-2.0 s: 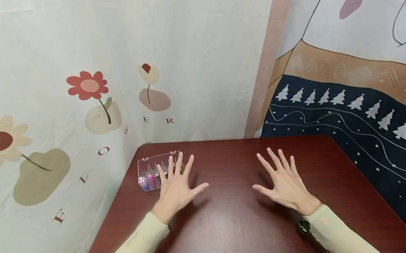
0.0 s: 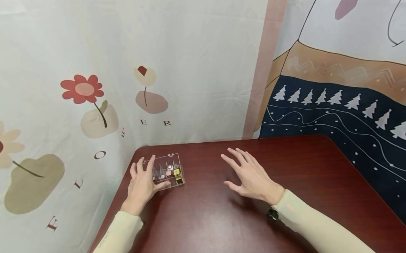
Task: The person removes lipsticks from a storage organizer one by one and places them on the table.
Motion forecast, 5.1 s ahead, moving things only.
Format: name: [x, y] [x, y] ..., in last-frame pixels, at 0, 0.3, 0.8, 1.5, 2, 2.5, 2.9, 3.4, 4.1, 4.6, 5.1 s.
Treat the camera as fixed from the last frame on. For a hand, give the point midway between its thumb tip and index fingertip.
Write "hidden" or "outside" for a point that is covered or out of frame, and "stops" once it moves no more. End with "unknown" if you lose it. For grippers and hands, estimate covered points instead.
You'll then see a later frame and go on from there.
clear acrylic lipstick organizer: [160, 174] [161, 174] [169, 175] [181, 176] [189, 177] [197, 176] [203, 176] [210, 176] [218, 174] [224, 174] [229, 173]
pink and blue gradient lipstick: [171, 169] [170, 169] [178, 170] [190, 171] [198, 172] [205, 172] [210, 172] [218, 171] [226, 170] [233, 169] [238, 169]
small black lipstick: [177, 167] [177, 168] [184, 169] [197, 170] [204, 171] [211, 171] [216, 171] [225, 171] [233, 169] [240, 169] [245, 168]
square gold and black lipstick: [178, 175] [178, 176] [186, 177] [198, 178] [205, 180] [212, 179] [218, 179] [226, 178] [235, 176] [241, 176] [246, 175]
left hand: [155, 170] [155, 170] [163, 171] [174, 172] [182, 172] [187, 173] [193, 173] [198, 173] [200, 172] [207, 171] [212, 169]
right hand: [218, 169] [212, 169] [205, 171] [196, 174] [194, 174] [200, 171] [206, 170] [214, 170] [222, 169] [229, 169] [235, 169]

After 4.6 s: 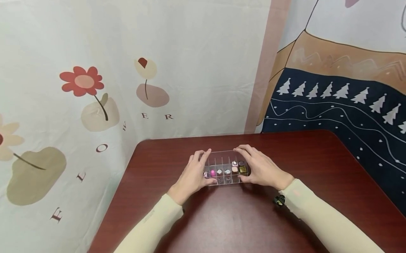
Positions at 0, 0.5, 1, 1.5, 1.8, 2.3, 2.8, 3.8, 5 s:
clear acrylic lipstick organizer: [226, 169] [231, 168] [235, 169] stops
pink and blue gradient lipstick: [235, 164] [240, 164] [244, 165] [244, 166] [244, 166] [244, 166] [244, 166] [244, 167] [246, 161]
small black lipstick: [242, 164] [247, 163] [251, 165] stops
square gold and black lipstick: [243, 171] [248, 171] [252, 172] [253, 174] stops
left hand: [208, 165] [214, 164] [217, 165] stops
right hand: [231, 164] [236, 164] [241, 164] [239, 164] [236, 164] [237, 165] [237, 167] [235, 168] [241, 157]

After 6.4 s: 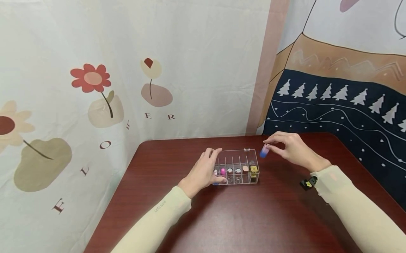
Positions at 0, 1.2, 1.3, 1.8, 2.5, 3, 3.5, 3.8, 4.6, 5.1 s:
pink and blue gradient lipstick: [265, 151] [265, 162] stops
right hand: [262, 147] [259, 157] [259, 157] [258, 155] [253, 155] [249, 158] [248, 161] [247, 162] stops

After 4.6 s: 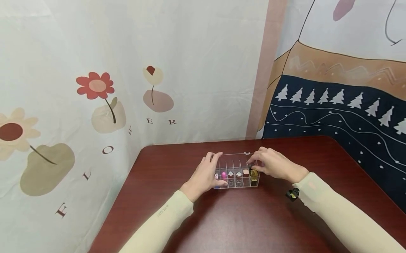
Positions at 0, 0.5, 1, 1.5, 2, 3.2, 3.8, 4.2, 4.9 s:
small black lipstick: [252, 167] [252, 167] [252, 167] [252, 166] [252, 165] [251, 156] [255, 153] [258, 150] [268, 148]
right hand: [246, 168] [246, 167] [246, 167] [246, 165] [245, 161] [246, 153] [250, 149] [253, 146] [265, 143]

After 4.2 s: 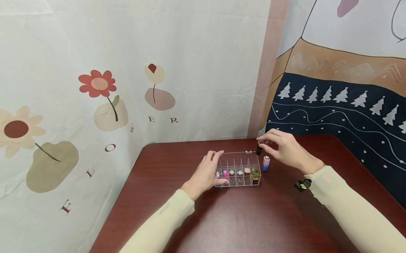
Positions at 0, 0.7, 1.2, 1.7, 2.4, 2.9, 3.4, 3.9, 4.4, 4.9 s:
small black lipstick: [259, 149] [270, 147] [275, 150] [276, 156] [274, 162] stops
right hand: [255, 145] [266, 142] [271, 145] [272, 150] [269, 157] [268, 159] [269, 159] [266, 155] [258, 159] [253, 168]

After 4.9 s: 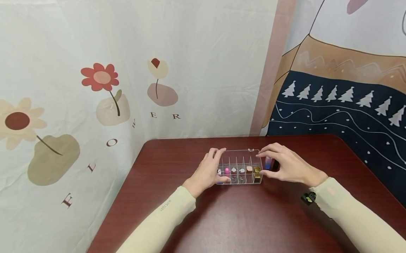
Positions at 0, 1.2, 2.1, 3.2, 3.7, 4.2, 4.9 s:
square gold and black lipstick: [258, 173] [258, 173] [258, 171] [260, 165] [261, 162] [263, 158] [272, 155]
right hand: [255, 166] [251, 171] [252, 169] [255, 162] [256, 159] [261, 154] [268, 151]

